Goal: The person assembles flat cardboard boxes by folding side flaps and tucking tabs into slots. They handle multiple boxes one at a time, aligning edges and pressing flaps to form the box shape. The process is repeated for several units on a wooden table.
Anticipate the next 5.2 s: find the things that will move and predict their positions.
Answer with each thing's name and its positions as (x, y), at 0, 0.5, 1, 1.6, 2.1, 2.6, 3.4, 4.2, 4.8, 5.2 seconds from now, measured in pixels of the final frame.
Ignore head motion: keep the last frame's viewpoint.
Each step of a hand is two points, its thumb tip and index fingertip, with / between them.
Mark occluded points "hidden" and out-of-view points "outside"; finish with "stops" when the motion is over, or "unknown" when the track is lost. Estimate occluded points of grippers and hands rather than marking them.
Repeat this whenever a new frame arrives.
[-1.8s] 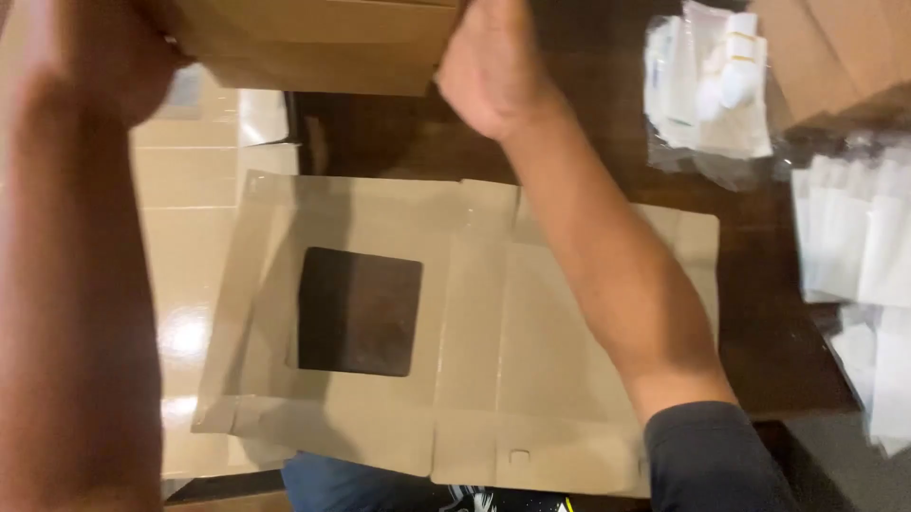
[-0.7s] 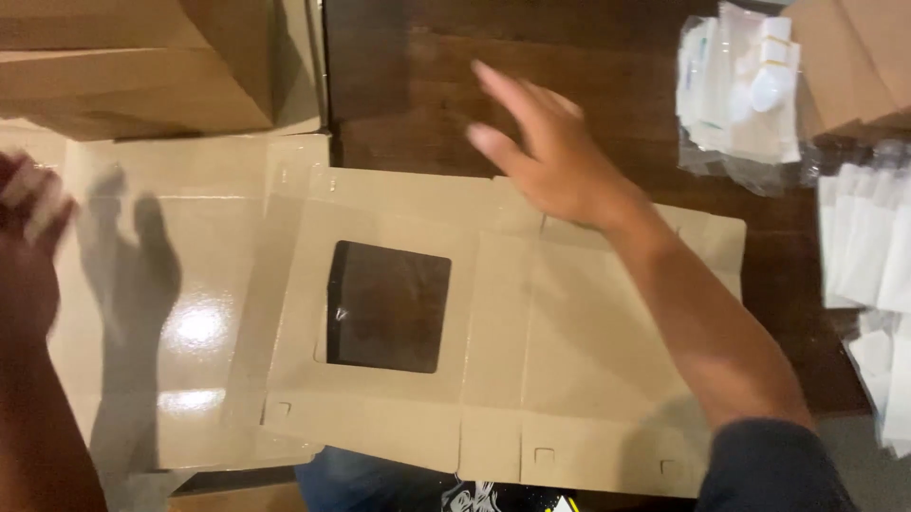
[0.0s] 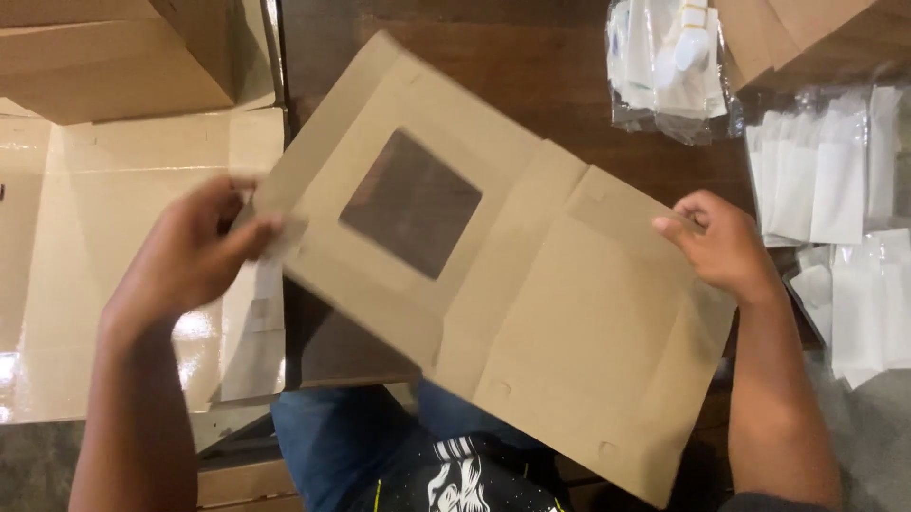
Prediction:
flat cardboard box blank with window: (498, 270) (466, 99) (415, 24) (418, 18) (417, 20) (416, 17) (423, 31) (430, 43) (433, 57) (435, 64)
left hand: (276, 220)/(276, 196) (450, 277)/(444, 205) (421, 200)/(411, 149) (420, 179)/(409, 140) (389, 175)/(395, 143) (380, 161)/(386, 147) (364, 138)/(367, 136) (361, 132)/(319, 83) (375, 141)/(363, 121) (385, 147)/(368, 123)
right hand: (655, 219)/(670, 225) (603, 165)/(610, 126) (541, 113)/(548, 83) (460, 185)/(460, 142) (489, 159)/(483, 133) (519, 150)/(513, 133) (553, 121)/(558, 137) (552, 121)/(558, 134) (541, 118)/(561, 134) (541, 120)/(561, 126)

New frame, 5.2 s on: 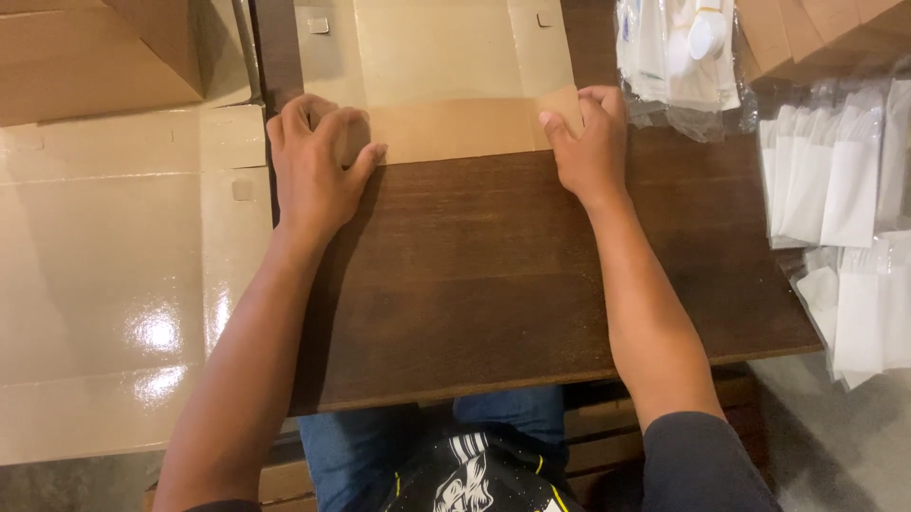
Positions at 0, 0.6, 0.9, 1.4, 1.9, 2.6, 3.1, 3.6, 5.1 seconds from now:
flat cardboard box blank with window: (436, 54) (435, 57) (433, 54) (435, 46) (431, 34) (434, 34) (433, 33) (431, 27) (436, 36)
left hand: (379, 146)/(360, 120) (362, 143)/(368, 127) (354, 139)/(368, 130) (353, 150)/(367, 126) (337, 151)/(366, 126) (334, 153)/(364, 123) (336, 148)/(363, 124) (349, 153)/(364, 125) (345, 147)/(363, 126)
right hand: (549, 113)/(569, 119) (532, 137)/(525, 126) (480, 171)/(474, 148) (368, 197)/(369, 184) (406, 186)/(411, 163) (519, 171)/(534, 146) (407, 192)/(418, 164) (366, 203)/(369, 169) (383, 191)/(380, 179)

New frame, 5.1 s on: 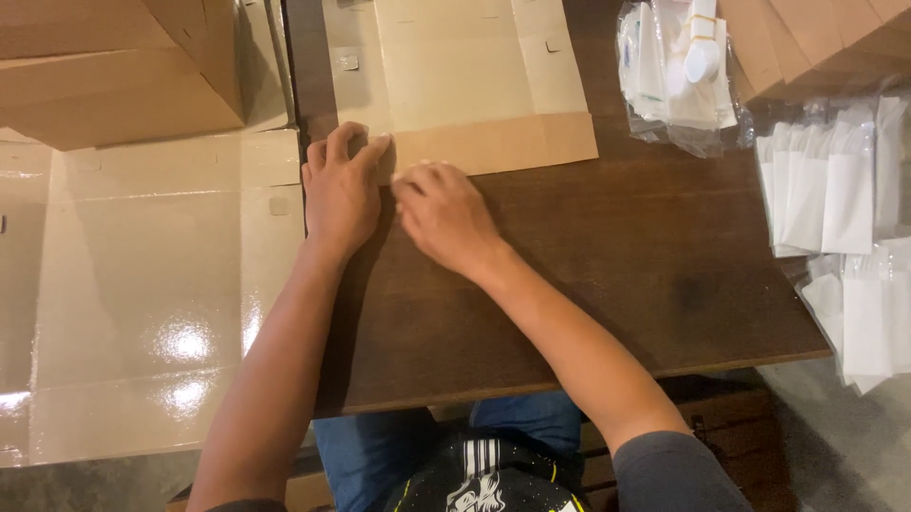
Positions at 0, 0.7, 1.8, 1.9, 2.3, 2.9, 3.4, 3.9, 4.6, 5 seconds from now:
flat cardboard box blank with window: (453, 65) (458, 77) (470, 102) (471, 105) (470, 116) (472, 107) (466, 132) (460, 132) (465, 122) (457, 111)
left hand: (369, 166)/(385, 146) (411, 197)/(385, 143) (374, 153)/(381, 144) (366, 153)/(374, 147) (329, 132)/(323, 140) (342, 69)/(317, 96) (348, 115)/(328, 128) (368, 126)/(339, 67) (433, 209)/(417, 154) (434, 200)/(413, 146)
right hand: (403, 205)/(400, 194) (555, 141)/(577, 104) (597, 128)/(606, 105) (592, 129)/(600, 114) (587, 126)/(597, 116) (593, 114)/(607, 138) (575, 129)/(585, 146) (550, 146)/(555, 123) (525, 159)/(523, 135) (459, 211)/(448, 189)

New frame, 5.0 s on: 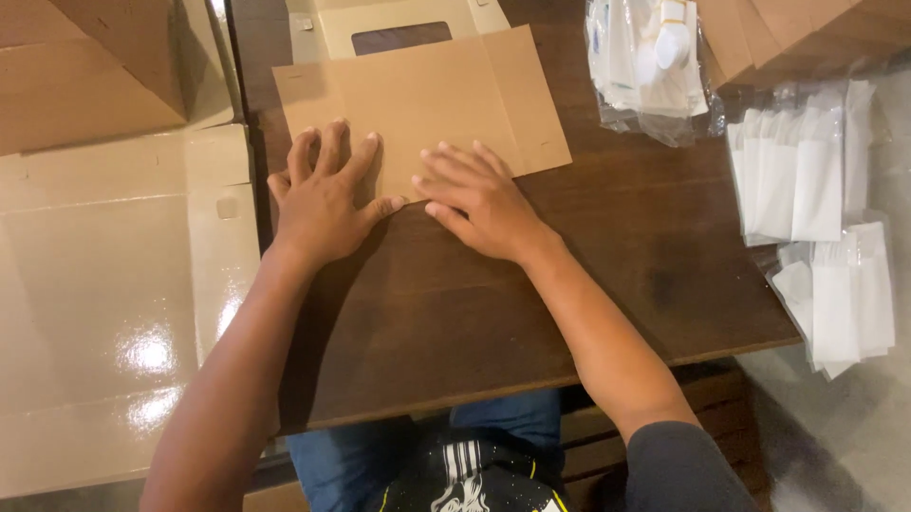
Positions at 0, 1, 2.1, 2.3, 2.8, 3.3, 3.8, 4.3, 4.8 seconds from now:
flat cardboard box blank with window: (419, 105) (413, 101) (419, 101) (421, 99) (420, 99) (423, 99) (423, 93) stops
left hand: (398, 200)/(374, 143) (385, 188)/(374, 144) (372, 176)/(376, 145) (370, 176)/(376, 145) (393, 192)/(376, 145) (393, 193)/(376, 143) (394, 192)/(376, 142) (374, 180)/(377, 145) (373, 179)/(378, 145)
right hand: (426, 211)/(414, 188) (469, 161)/(471, 146) (416, 203)/(421, 202) (439, 189)/(444, 189) (476, 174)/(481, 169) (501, 162)/(508, 163) (471, 175)/(482, 182) (408, 215)/(409, 200) (395, 225)/(392, 202)

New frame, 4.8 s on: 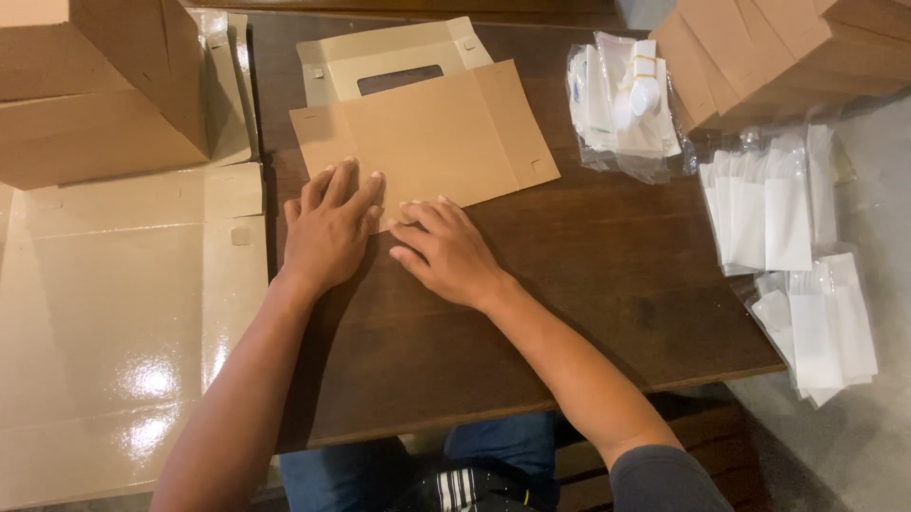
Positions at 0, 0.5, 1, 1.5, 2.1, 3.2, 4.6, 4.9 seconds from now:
flat cardboard box blank with window: (421, 131) (420, 134) (420, 135) (420, 138) (420, 141) (422, 145) (449, 192) (448, 198)
left hand: (375, 211)/(380, 181) (374, 210)/(380, 181) (376, 213)/(381, 183) (375, 211)/(381, 182) (376, 212)/(380, 182) (372, 209)/(380, 182) (495, 351)/(487, 291) (526, 365)/(528, 312)
right hand: (394, 254)/(392, 232) (445, 229)/(446, 225) (495, 212)/(495, 211) (503, 206)/(507, 202) (503, 205)/(508, 202) (464, 223)/(462, 215) (504, 202)/(524, 172) (495, 164)/(517, 140)

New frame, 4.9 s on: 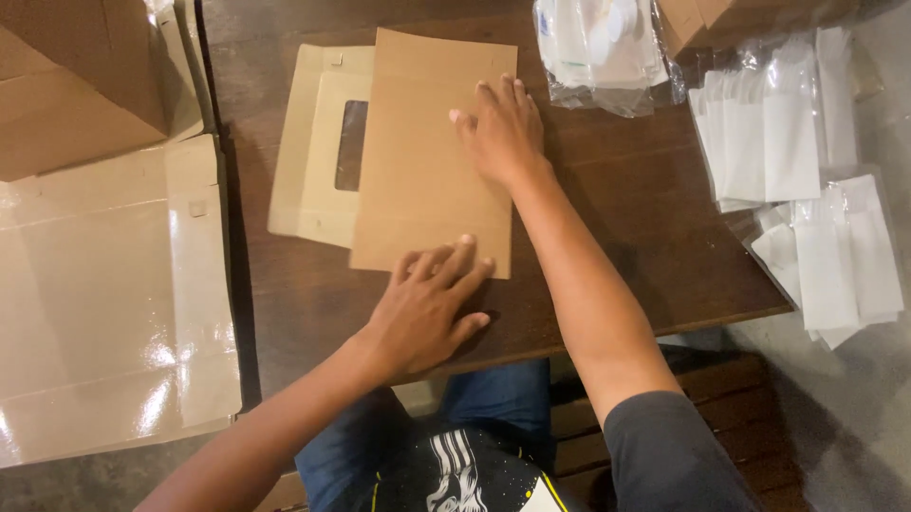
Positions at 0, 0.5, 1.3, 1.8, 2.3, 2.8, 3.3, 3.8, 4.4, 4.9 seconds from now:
flat cardboard box blank with window: (403, 151) (398, 187) (401, 184) (396, 168) (402, 132) (389, 100) (384, 97) (383, 91) (384, 83) (383, 83)
left hand: (488, 316)/(489, 262) (509, 260)/(525, 220) (504, 146)/(516, 122) (441, 114)/(464, 92) (415, 270)/(410, 183) (393, 204)/(393, 162) (381, 186)/(377, 172) (367, 177)/(352, 176) (359, 171)/(359, 139) (358, 177)/(361, 145)
right hand: (457, 112)/(482, 85) (343, 115)/(372, 89) (321, 209)/(313, 191) (471, 168)/(472, 138) (464, 130)/(466, 94) (457, 107)/(453, 88) (469, 173)/(472, 172) (471, 158)/(485, 164) (478, 142)/(491, 146) (474, 153)/(483, 154)

